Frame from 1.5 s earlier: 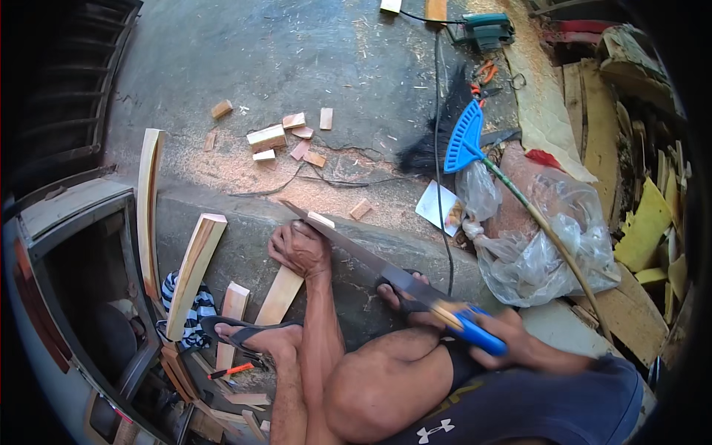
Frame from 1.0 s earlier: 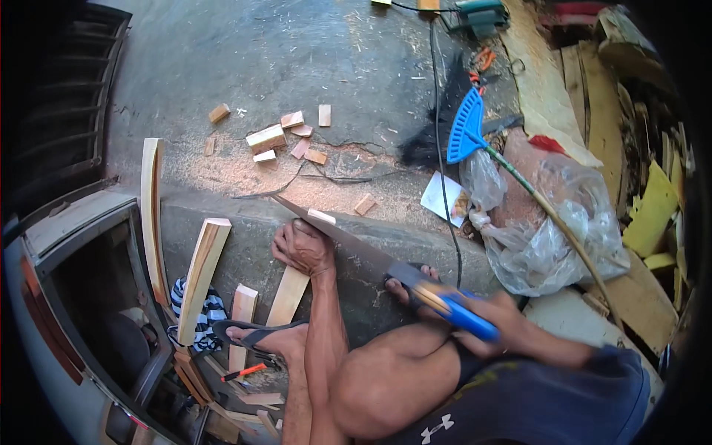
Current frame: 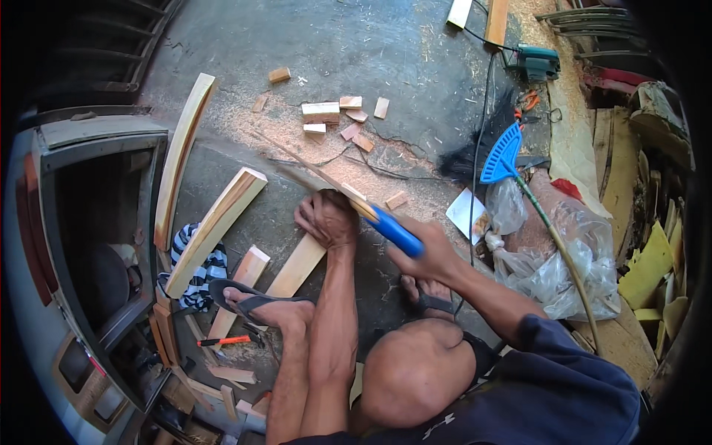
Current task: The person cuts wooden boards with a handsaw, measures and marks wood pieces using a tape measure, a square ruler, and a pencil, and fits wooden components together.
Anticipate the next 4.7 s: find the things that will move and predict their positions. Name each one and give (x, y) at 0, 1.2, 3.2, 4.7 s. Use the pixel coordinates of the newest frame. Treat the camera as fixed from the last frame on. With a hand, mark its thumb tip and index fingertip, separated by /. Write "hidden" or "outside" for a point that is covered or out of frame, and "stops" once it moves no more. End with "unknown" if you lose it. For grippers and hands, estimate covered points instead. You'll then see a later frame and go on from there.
handsaw with blue handle: (345, 197) (350, 189) (376, 222) (425, 265)
left hand: (338, 193)/(332, 197) (344, 195)/(339, 195) (330, 193)/(327, 196) (312, 195)/(312, 201)
right hand: (391, 249)/(396, 240) (402, 259)/(401, 243) (421, 276)/(413, 251) (459, 321)/(452, 296)

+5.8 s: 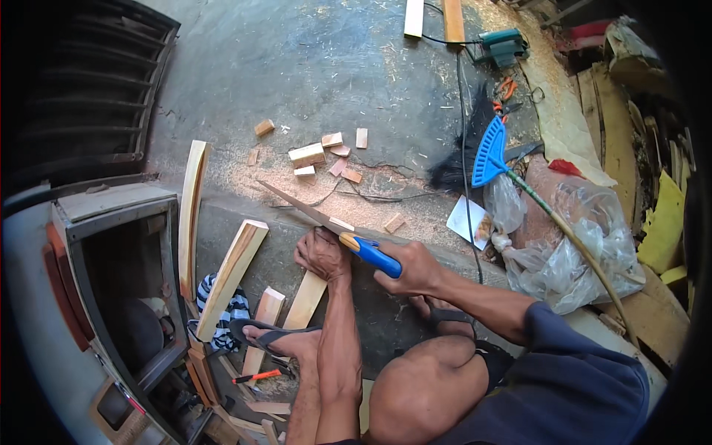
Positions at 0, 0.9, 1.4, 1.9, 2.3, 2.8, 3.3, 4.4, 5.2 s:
handsaw with blue handle: (332, 228) (352, 242) (391, 167) (385, 162) (392, 163) (392, 163) hidden hidden hidden
pale yellowish wooden board: (309, 294) (300, 297) (301, 292) (298, 327) (299, 416) (325, 415) (322, 408) (313, 437) (316, 440)
pinkish wooden board: hidden hidden hidden outside outside outside (313, 440) (398, 441) (403, 437)
left hand: (319, 229)/(319, 233) (312, 233)/(312, 236) (345, 239)/(324, 217) (327, 309)/(326, 280) (330, 415)/(335, 399) (313, 413)/(301, 406) (327, 439)/(330, 440) (403, 442)/(414, 436) (408, 432)/(420, 434)
right hand: (400, 286)/(391, 265) (411, 294)/(405, 275) (437, 229)/(422, 209) (424, 243)/(416, 237) (392, 280)/(382, 275) (331, 299)/(315, 291) (305, 397)/(297, 392) (304, 425)/(291, 427) (269, 419)/(260, 408)

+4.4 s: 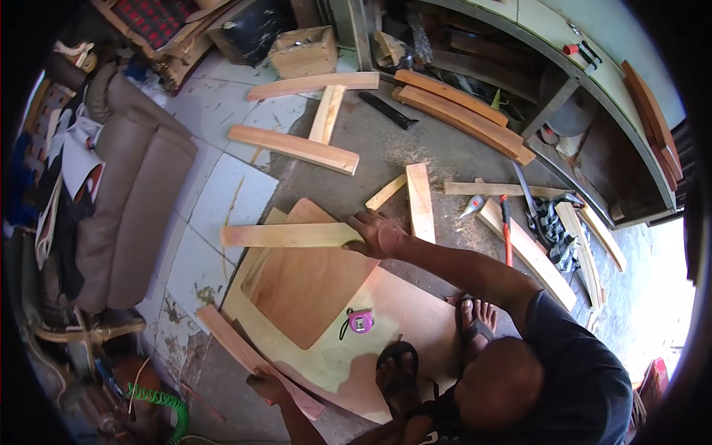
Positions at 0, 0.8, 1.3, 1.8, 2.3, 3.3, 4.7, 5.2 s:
pale yellowish wooden board: (295, 235) (302, 249) (302, 249) (302, 249) (302, 249) (302, 249) (272, 241) (237, 282)
pale board with pink face: (581, 251) (581, 251) (581, 251) (581, 251) (581, 251) (583, 248) (404, 234) (426, 251)
pinkish wooden board: (258, 362) (260, 365) (258, 368) (258, 367) (262, 359) (248, 339) (281, 236) (281, 236)
tan wooden board: (294, 149) (294, 149) (293, 149) (279, 157) (303, 162) (298, 171) stops
short wooden block: (421, 202) (418, 211) (431, 185) stops
left hand: (254, 366)/(256, 376) (263, 368)/(250, 378) (273, 368)/(249, 374) (272, 371)/(249, 378) (275, 359)/(252, 365) (237, 336)/(219, 340) (302, 309)/(278, 296) (272, 336)/(249, 330)
right hand: (353, 245)/(348, 218) (414, 208)/(411, 188) (353, 177)/(359, 151) (316, 183)/(333, 164) (353, 199)/(361, 180) (574, 258)/(586, 250) (421, 260)/(420, 245) (430, 264)/(431, 246)

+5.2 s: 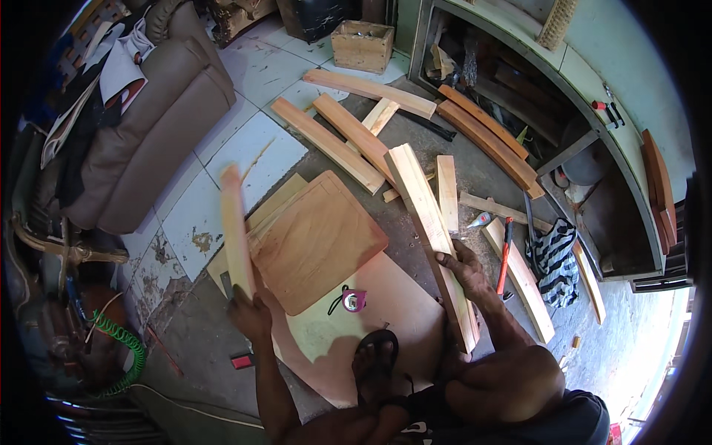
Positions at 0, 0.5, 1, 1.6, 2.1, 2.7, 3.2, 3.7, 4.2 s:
pale yellowish wooden board: (236, 236) (227, 265) stops
pale board with pink face: (434, 245) (391, 255) (378, 264) (337, 260) (493, 285) (507, 351) (495, 356) stops
left hand: (257, 297)/(236, 286) (315, 291)/(292, 282) (355, 306)/(339, 291) (328, 319)/(309, 293) (434, 310)/(439, 281) (490, 342)/(509, 339) (504, 317)/(509, 308) (481, 263)/(487, 255) (501, 261)/(499, 255)
right hand: (437, 255)/(438, 243) (390, 263)/(395, 250) (380, 268)/(386, 259) (399, 294)/(395, 292) (514, 367)/(521, 359) (486, 432)/(486, 432) (476, 434)/(475, 432) outside (503, 416)/(504, 412)

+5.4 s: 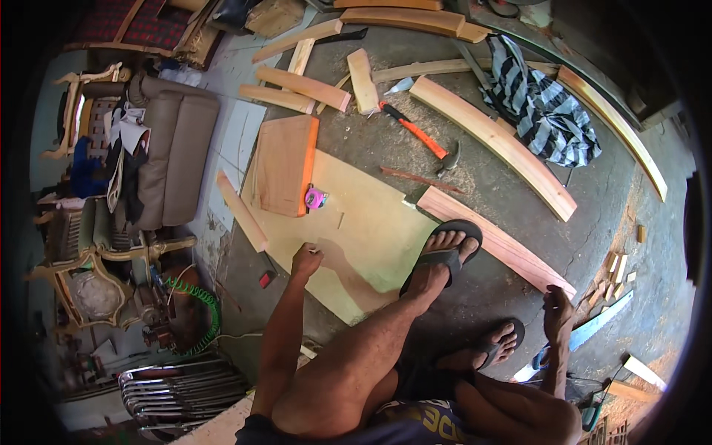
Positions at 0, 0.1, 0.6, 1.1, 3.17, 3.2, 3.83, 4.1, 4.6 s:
pale board with pink face: (497, 243) (497, 243) (497, 243) (497, 243) (499, 240) (498, 240) (498, 243) (493, 236) (484, 236)
metal square ruler with red handle: (268, 274) (268, 274) (270, 271) (272, 267) (565, 259) stops
dark pencil: hidden hidden hidden hidden (543, 319) (543, 319) (540, 318) (548, 315) (568, 296)
left hand: (316, 254)/(310, 252) (308, 243)/(302, 240) (392, 248)/(386, 235) (457, 258)/(464, 241) (520, 301)/(558, 282) (519, 302)/(558, 283) stops
right hand: (548, 294)/(549, 288) (537, 301)/(537, 295) (545, 298)/(545, 292) (498, 114)/(496, 113) (539, 302)/(538, 297) (538, 303)/(537, 298) (537, 303)/(535, 297) (544, 310)/(545, 307) (561, 306)/(567, 296)

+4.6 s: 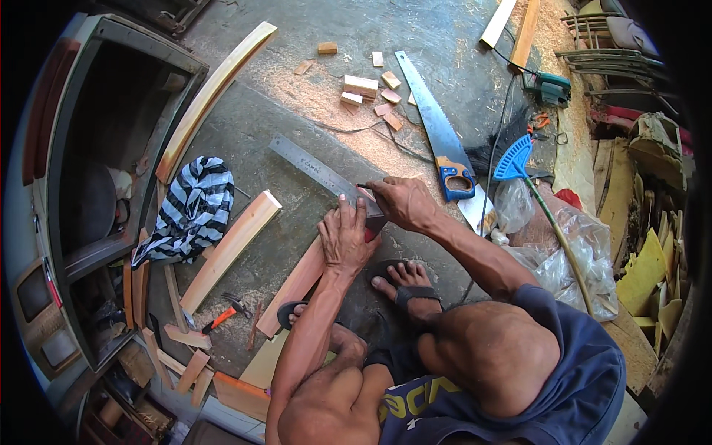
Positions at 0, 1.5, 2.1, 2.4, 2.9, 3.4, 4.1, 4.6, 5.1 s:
handsaw with blue handle: (437, 128) (430, 128) (445, 142) (434, 171) (417, 180) (409, 181) (413, 182) (389, 152) (399, 167)
pale board with pink face: (308, 270) (312, 259) (311, 240) (302, 218) (306, 225) (304, 230) (309, 227) (315, 223) (311, 229)
metal square ruler with red handle: (332, 181) (196, 215) (200, 210) stops
left hand: (374, 236)/(362, 197) (237, 242)/(219, 228) (346, 219)/(335, 187) (347, 192)/(338, 161) (350, 154)/(341, 160) (352, 153)/(343, 163) (354, 150)/(350, 161) (360, 153)/(354, 162) (353, 154)/(349, 165)
right hand: (378, 198)/(370, 186) (457, 195)/(448, 180) (458, 193)/(463, 184) (453, 222)/(456, 213) (450, 238)/(452, 227) (448, 238)/(453, 231) (456, 240)/(461, 231) (435, 218)/(436, 205) (447, 240)/(442, 220)

